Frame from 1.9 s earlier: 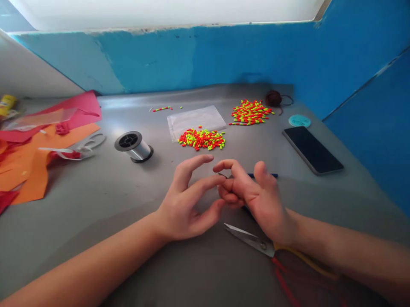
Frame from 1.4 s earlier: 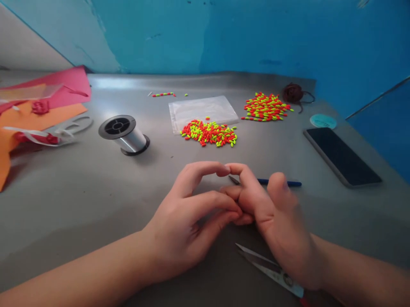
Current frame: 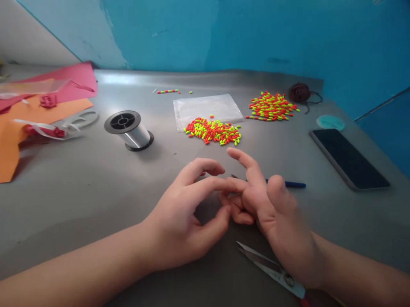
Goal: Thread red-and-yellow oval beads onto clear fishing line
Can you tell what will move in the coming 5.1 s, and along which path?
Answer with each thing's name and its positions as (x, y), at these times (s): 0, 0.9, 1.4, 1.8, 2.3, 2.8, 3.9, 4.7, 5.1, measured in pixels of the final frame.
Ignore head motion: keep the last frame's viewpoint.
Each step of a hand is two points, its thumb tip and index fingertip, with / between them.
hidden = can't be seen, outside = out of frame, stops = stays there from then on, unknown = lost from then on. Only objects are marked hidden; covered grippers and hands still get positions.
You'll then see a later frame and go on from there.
left hand: (221, 205)/(241, 190) (216, 191)/(225, 195) (213, 221)/(223, 217) (218, 219)/(222, 227) (231, 202)/(227, 205) (226, 194)/(224, 203) (225, 197)/(223, 205) stops
right hand: (270, 163)/(225, 152) (217, 194)/(223, 193) (234, 184)/(239, 198) (233, 186)/(237, 199) (231, 195)/(233, 204) (230, 194)/(230, 204) stops

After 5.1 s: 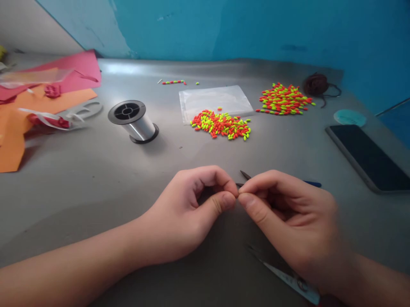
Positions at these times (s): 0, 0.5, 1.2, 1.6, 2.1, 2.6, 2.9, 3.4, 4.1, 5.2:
left hand: (235, 194)/(233, 204) (232, 196)/(233, 205) (231, 195)/(232, 205) (232, 196)/(232, 206) (233, 197)/(233, 206) (232, 197)/(234, 206) (238, 207)/(239, 214) (237, 204)/(235, 215) (231, 206)/(238, 197) (233, 190)/(242, 195)
right hand: (242, 194)/(242, 205) (240, 194)/(240, 205) (240, 197)/(236, 198) (244, 196)/(246, 206) (243, 194)/(245, 208) (243, 199)/(241, 209) (247, 202)/(249, 214) (305, 178)/(308, 199) (248, 182)/(248, 195) (228, 206)/(231, 209)

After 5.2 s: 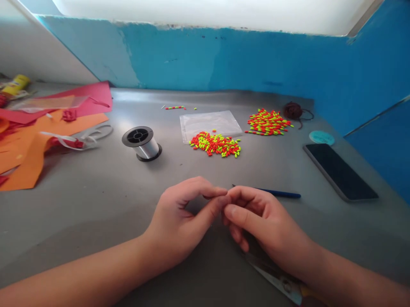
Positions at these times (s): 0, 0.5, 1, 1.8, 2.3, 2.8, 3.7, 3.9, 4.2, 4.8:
blue-handled pliers: (263, 190) (263, 190) (263, 190) (263, 190) (263, 190) (255, 200) (244, 190) (242, 192) (244, 195) (244, 200)
thin beading needle: hidden hidden (222, 202) hidden hidden (213, 175) (216, 181) (216, 181) (219, 187) (220, 198)
clear fishing line: hidden hidden hidden (189, 187) hidden hidden hidden hidden hidden (195, 213)
left hand: (223, 199)/(229, 202) (222, 198)/(226, 201) (219, 193)/(222, 197) (222, 212)/(228, 219) (225, 200)/(226, 207) (221, 183)/(214, 194) (220, 192)/(210, 204) (220, 192)/(209, 205) (223, 195)/(210, 206) (197, 162)/(204, 160)
right hand: (219, 210)/(222, 214) (214, 214)/(223, 217) (212, 225)/(225, 233) (234, 214)/(230, 223) (243, 192)/(237, 190) (266, 233)/(272, 209) (255, 196)/(249, 192) (253, 196)/(249, 195) (254, 197)/(254, 202) (256, 200)/(259, 201)

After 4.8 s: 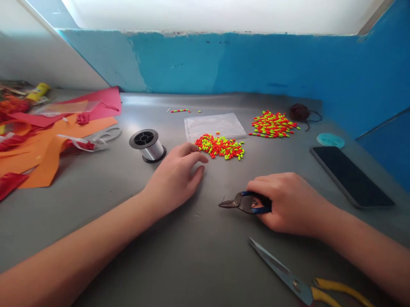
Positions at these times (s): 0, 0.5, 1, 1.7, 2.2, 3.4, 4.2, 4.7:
left hand: (199, 164)/(206, 162) (228, 148)/(227, 131) (207, 140)/(222, 132) (196, 143)/(201, 148) (190, 146)/(196, 151) (192, 150)/(195, 156) (205, 129)/(204, 126) (201, 142)/(199, 147)

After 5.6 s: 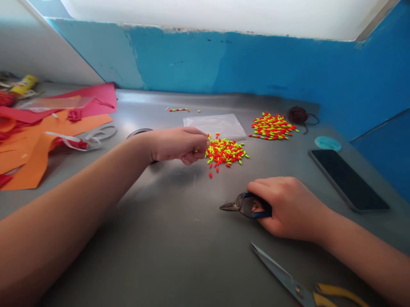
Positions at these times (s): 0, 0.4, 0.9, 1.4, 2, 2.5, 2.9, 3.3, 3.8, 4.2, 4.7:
small handful of red and yellow oval beads: (195, 152) (200, 148) (202, 133) (197, 136) hidden hidden hidden hidden hidden hidden hidden
left hand: (208, 152)/(200, 151) (210, 143)/(210, 136) (213, 134)/(204, 134) (209, 132)/(202, 137) (193, 151)/(196, 155) (194, 156)/(197, 155) (197, 150)/(200, 155) (196, 152)/(198, 156) (205, 144)/(200, 151) (205, 133)/(202, 145) (202, 159)/(202, 160)

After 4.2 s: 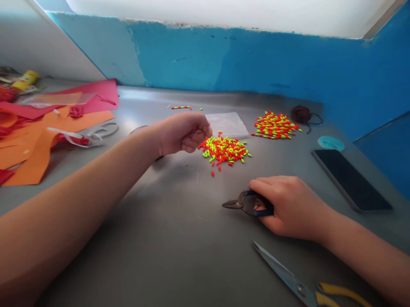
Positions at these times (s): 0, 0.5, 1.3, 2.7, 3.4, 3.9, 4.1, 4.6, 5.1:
small handful of red and yellow oval beads: hidden hidden (199, 139) (202, 143) (202, 147) (199, 139) hidden hidden hidden
left hand: (208, 131)/(205, 142) (204, 157)/(204, 158) (210, 127)/(202, 135) (213, 141)/(202, 138) (214, 141)/(212, 138) (206, 131)/(197, 133) (202, 136)/(194, 140) (185, 148)/(187, 148) unknown

